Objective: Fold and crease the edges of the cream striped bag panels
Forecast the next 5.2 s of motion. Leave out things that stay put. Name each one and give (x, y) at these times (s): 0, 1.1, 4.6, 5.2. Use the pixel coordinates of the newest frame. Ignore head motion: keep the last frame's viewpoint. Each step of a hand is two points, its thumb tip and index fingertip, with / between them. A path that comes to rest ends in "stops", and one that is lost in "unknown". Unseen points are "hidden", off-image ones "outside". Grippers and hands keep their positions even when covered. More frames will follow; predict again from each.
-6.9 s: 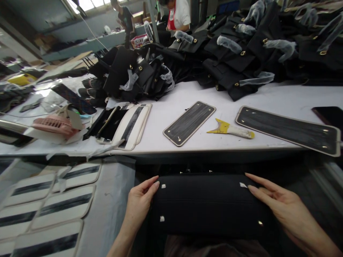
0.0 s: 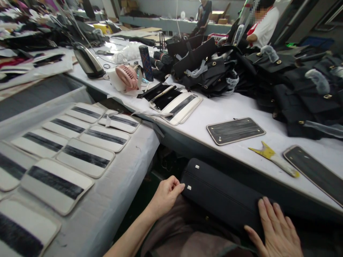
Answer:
black studded base panel: (225, 198) (225, 195) (155, 146) outside
black bag with cream striped bottom: hidden hidden (191, 152) outside
left hand: (184, 184)/(178, 192) (199, 184)/(208, 175) unknown
right hand: (250, 229)/(262, 205) (255, 214)/(274, 198) (182, 133)/(195, 122) (117, 215)/(125, 176)

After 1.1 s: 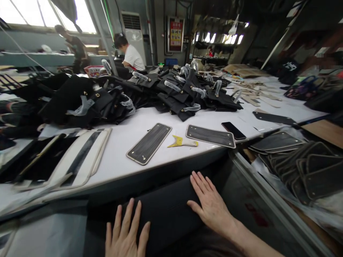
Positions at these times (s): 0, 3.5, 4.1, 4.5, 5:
black studded base panel: (163, 213) outside hidden hidden hidden
right hand: (188, 203)/(189, 178) (9, 250)/(63, 190) unknown

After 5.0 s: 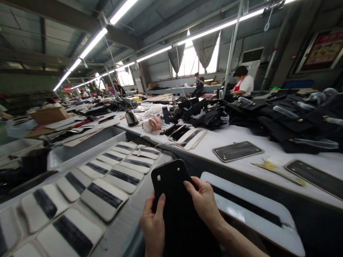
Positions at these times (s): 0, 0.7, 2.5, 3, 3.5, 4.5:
black studded base panel: (177, 211) (191, 209) hidden (161, 185) (188, 205) (196, 202)
black bag with cream striped bottom: (178, 214) (191, 210) hidden (154, 183) (190, 204) (196, 200)
left hand: (162, 195)/(160, 191) (176, 183)/(174, 184) unknown
right hand: (184, 181)/(183, 187) (198, 176)/(200, 185) unknown

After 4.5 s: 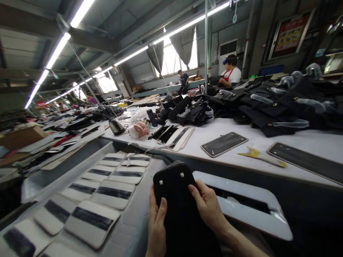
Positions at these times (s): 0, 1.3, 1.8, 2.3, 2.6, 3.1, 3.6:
black studded base panel: (181, 213) (175, 221) (175, 224) (175, 223) (175, 221) (173, 226) (172, 223)
black bag with cream striped bottom: (181, 211) (174, 216) (175, 220) (175, 219) (175, 217) (173, 221) (172, 219)
left hand: (161, 198)/(153, 187) (156, 193)/(157, 202) (157, 201)/(159, 198) (158, 200)/(162, 201) (161, 203)/(163, 203) (161, 206)/(161, 205) (161, 205)/(160, 205)
right hand: (190, 185)/(194, 196) (182, 186)/(185, 193) (182, 187)/(185, 193) (181, 188)/(184, 192) (181, 190)/(183, 192) (177, 203)/(183, 197) (177, 205)/(183, 201)

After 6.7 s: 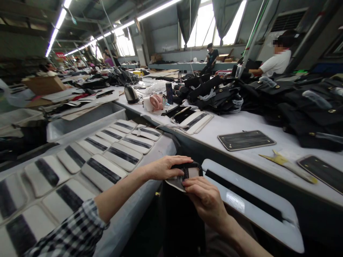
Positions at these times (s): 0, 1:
black studded base panel: (182, 218) (187, 204)
black bag with cream striped bottom: (184, 207) (188, 200)
left hand: (183, 173)/(195, 161) (179, 173)/(179, 159)
right hand: (189, 189)/(184, 195) (201, 171)/(206, 173)

